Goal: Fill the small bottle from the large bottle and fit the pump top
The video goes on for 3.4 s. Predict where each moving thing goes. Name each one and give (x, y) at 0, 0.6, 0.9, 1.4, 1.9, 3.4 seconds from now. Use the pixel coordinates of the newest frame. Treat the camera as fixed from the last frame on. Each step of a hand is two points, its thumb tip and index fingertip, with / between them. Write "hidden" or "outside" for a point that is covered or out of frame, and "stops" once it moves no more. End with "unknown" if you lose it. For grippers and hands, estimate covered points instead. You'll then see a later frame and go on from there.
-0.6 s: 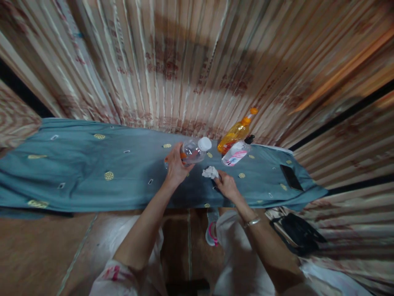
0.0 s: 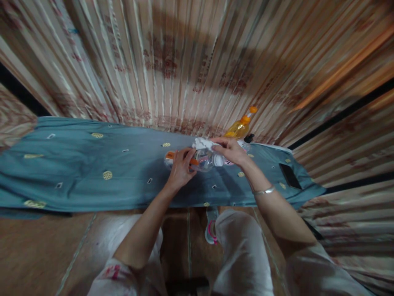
clear plastic bottle with white cap: (195, 160) (190, 155) (193, 158) (193, 153) (179, 147) (198, 153)
crumpled white tissue: (204, 145) (198, 175) (217, 159) (204, 166) (201, 170) (221, 178)
left hand: (193, 169)/(195, 150) (188, 165)/(188, 148) (194, 167)/(191, 150) (194, 165)/(184, 146) (188, 157)/(175, 151) (278, 255)/(273, 216)
right hand: (211, 148)/(205, 147) (210, 179)/(200, 176) (223, 159)/(219, 157) (201, 159)/(202, 162) (205, 176)/(202, 174) (249, 219)/(233, 199)

